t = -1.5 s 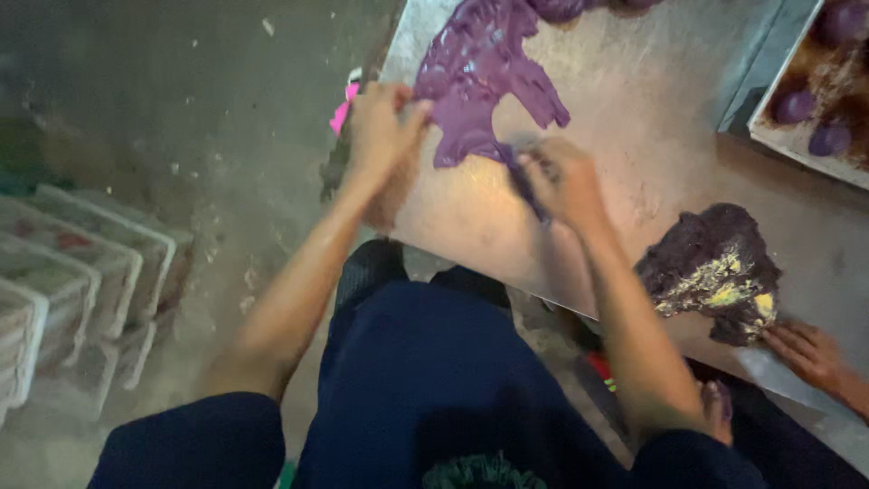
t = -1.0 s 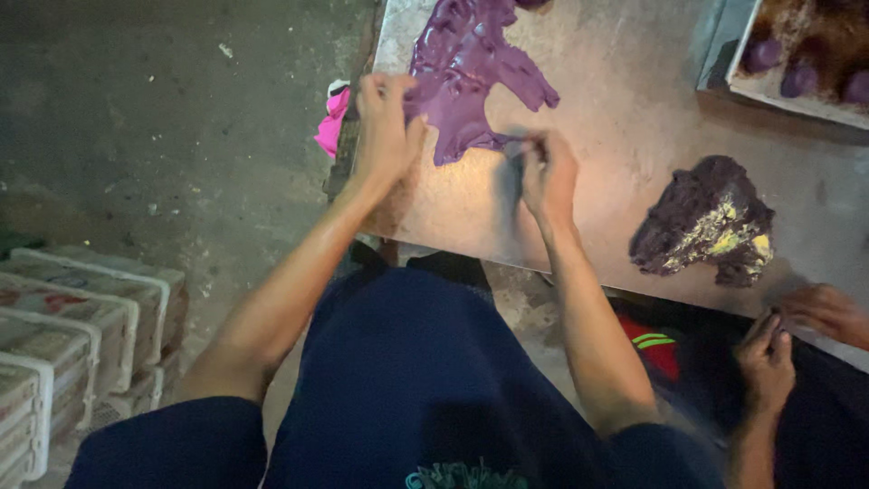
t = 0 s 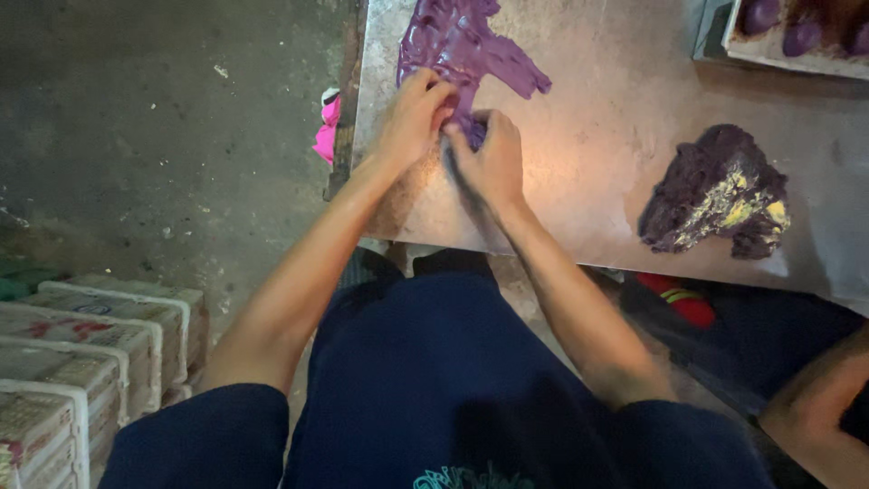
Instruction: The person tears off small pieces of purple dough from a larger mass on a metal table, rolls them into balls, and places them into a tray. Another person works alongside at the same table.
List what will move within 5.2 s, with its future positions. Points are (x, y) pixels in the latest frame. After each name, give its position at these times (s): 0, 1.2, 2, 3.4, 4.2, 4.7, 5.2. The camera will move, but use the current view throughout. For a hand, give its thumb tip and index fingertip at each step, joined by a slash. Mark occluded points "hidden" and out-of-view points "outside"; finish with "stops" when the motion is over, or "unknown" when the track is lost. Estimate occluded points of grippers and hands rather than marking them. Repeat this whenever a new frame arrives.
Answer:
small purple dough ball: (470, 129) (520, 191) (490, 159) (516, 125) (575, 149) (580, 175) (543, 184)
left hand: (448, 106)/(455, 89) (530, 201)/(539, 183) (483, 145)/(493, 136) (514, 102)/(518, 116) (563, 154)/(580, 123) (558, 181)/(571, 162) (529, 187)/(541, 169)
right hand: (451, 132)/(471, 113) (701, 190)/(724, 166) (701, 165)/(716, 148) (675, 178)/(675, 156) (564, 152)/(579, 129) (574, 185)/(585, 170) (540, 212)/(568, 163)

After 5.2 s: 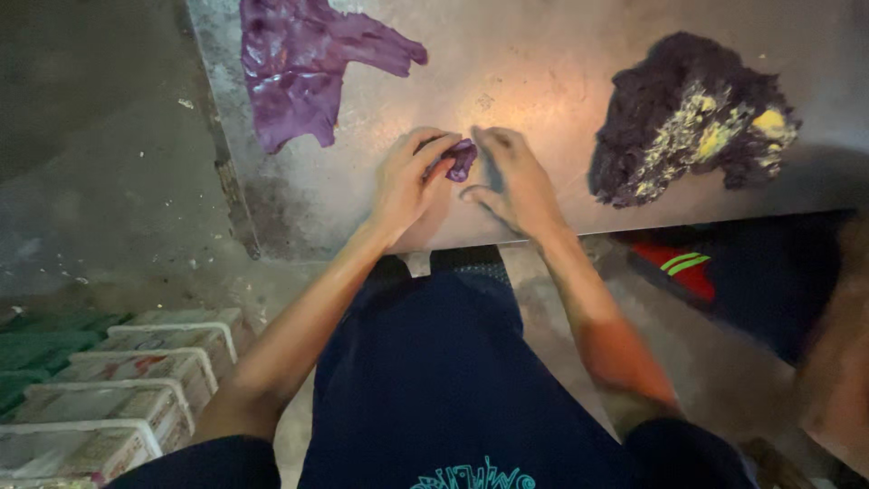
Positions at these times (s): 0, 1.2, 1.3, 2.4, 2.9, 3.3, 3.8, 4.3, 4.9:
small purple dough ball: (460, 159) (445, 145) (447, 145) (461, 154) (450, 162) (512, 121) (490, 109) (497, 128) (432, 160)
left hand: (446, 166)/(451, 144) (430, 140)/(437, 130) (431, 137)/(436, 129) (445, 172)/(425, 104) (266, 190)/(244, 152) (245, 180)/(247, 160) (244, 158)/(249, 140) (285, 164)/(294, 152) (416, 149)/(444, 136)
right hand: (471, 189)/(481, 128) (456, 145)/(454, 128) (453, 154)/(451, 127) (458, 139)/(476, 84) (449, 152)/(446, 131) (486, 137)/(487, 118) (485, 88)/(491, 69) (473, 65)/(484, 18) (447, 197)/(459, 154)

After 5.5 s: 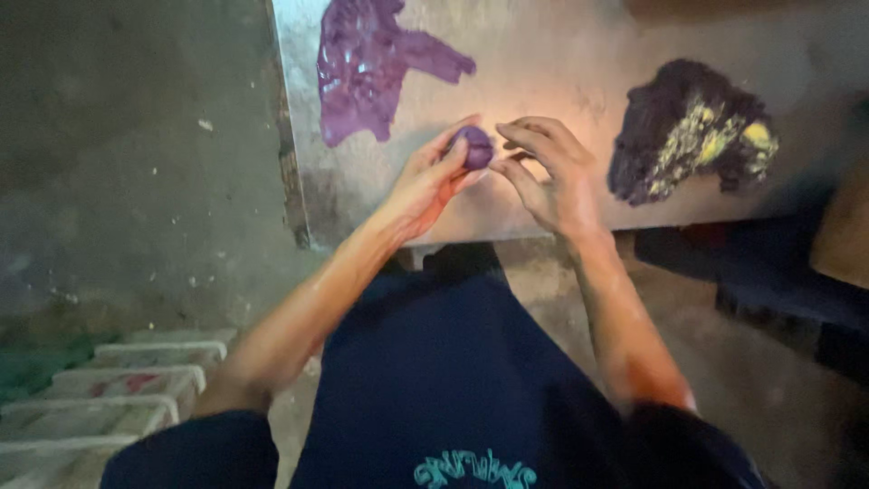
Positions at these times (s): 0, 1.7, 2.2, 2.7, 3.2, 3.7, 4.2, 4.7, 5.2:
torn purple dough sheet: (369, 65) (369, 65) (369, 65) (369, 65) (369, 65) (373, 51) stops
small purple dough ball: (471, 148) hidden hidden outside outside hidden hidden hidden hidden
left hand: (464, 144)/(481, 125) (472, 115)/(483, 88) (478, 121)/(485, 92) (482, 125)/(488, 96) (412, 93)/(414, 71) (351, 93)/(326, 79) (349, 79)/(337, 82) (336, 83)/(343, 90) (346, 113)/(345, 114)

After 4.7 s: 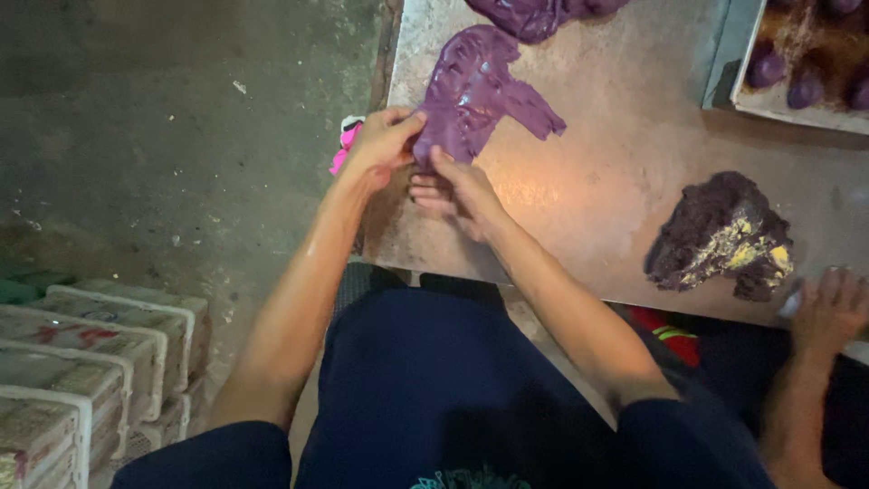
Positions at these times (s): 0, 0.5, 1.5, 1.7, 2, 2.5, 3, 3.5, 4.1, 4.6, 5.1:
small purple dough ball: hidden hidden (455, 156) (451, 195) (555, 282) (540, 195) (540, 215) (533, 214) (499, 187) (522, 180) (617, 194)
left hand: (428, 110)/(430, 117) (427, 139)/(423, 137) (496, 92)/(481, 72) (495, 98)/(478, 78) (486, 87)/(473, 73) (525, 173)/(549, 176) (542, 215)/(550, 197) (534, 191)/(539, 199) (522, 137)/(508, 175) (533, 160)/(536, 166) (601, 201)/(614, 182)
right hand: (437, 141)/(422, 148) (449, 99)/(447, 104) (443, 132)/(453, 146) (440, 201)/(451, 208) (555, 298)/(552, 286) (544, 235)/(547, 220) (628, 219)/(641, 207) (715, 209)/(711, 200) (719, 212)/(731, 197) (713, 223)/(721, 209) (604, 201)/(621, 177)

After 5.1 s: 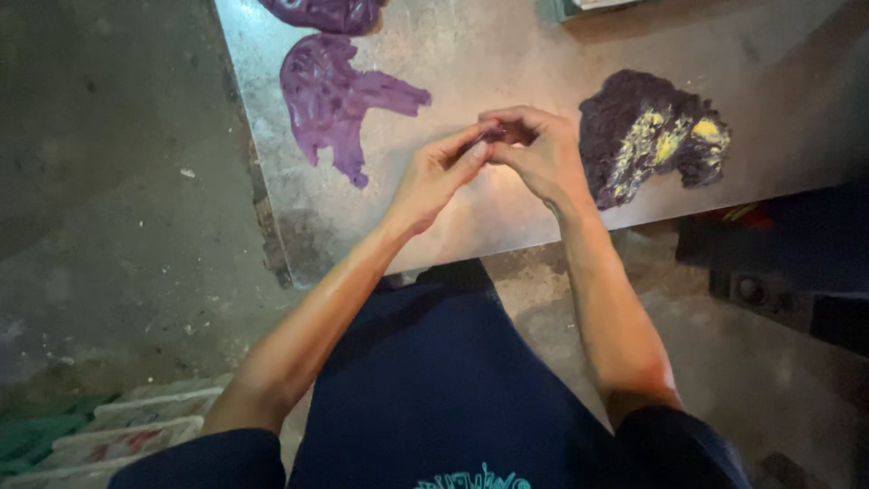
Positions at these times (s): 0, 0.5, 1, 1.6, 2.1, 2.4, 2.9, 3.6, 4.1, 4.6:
small purple dough ball: (494, 136) (455, 187) (448, 183) (451, 158) (443, 174) (486, 182) (472, 147) (487, 137) (520, 134) (515, 132)
left hand: (479, 149)/(488, 125) (453, 192)/(452, 170) (437, 189)/(440, 177) (438, 173)/(439, 143) (432, 164)/(447, 143) (479, 185)/(477, 152) (324, 197)/(295, 157) (292, 205)/(296, 188) (284, 208)/(292, 195) (291, 204)/(299, 194)
right hand: (486, 147)/(494, 118) (460, 180)/(454, 163) (453, 202)/(450, 182) (453, 180)/(445, 157) (451, 181)/(446, 162) (493, 182)/(492, 154) (455, 168)/(458, 156) (487, 147)/(488, 134) (493, 143)/(496, 135) (510, 54)/(529, 0)

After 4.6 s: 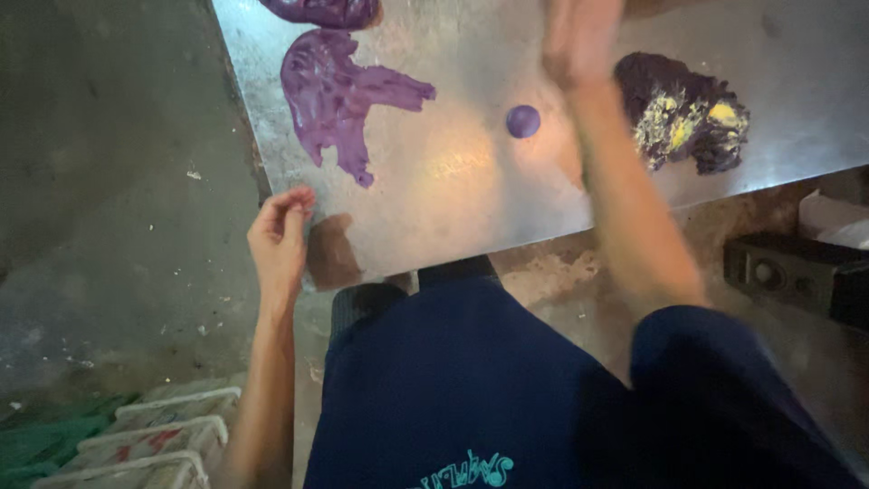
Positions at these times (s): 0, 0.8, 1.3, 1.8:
small purple dough ball: (523, 122) outside outside outside
left hand: (296, 205)/(304, 195) (363, 161)/(368, 151) (429, 181)/(425, 161) (435, 133)/(419, 125)
right hand: (515, 41)/outside outside outside outside

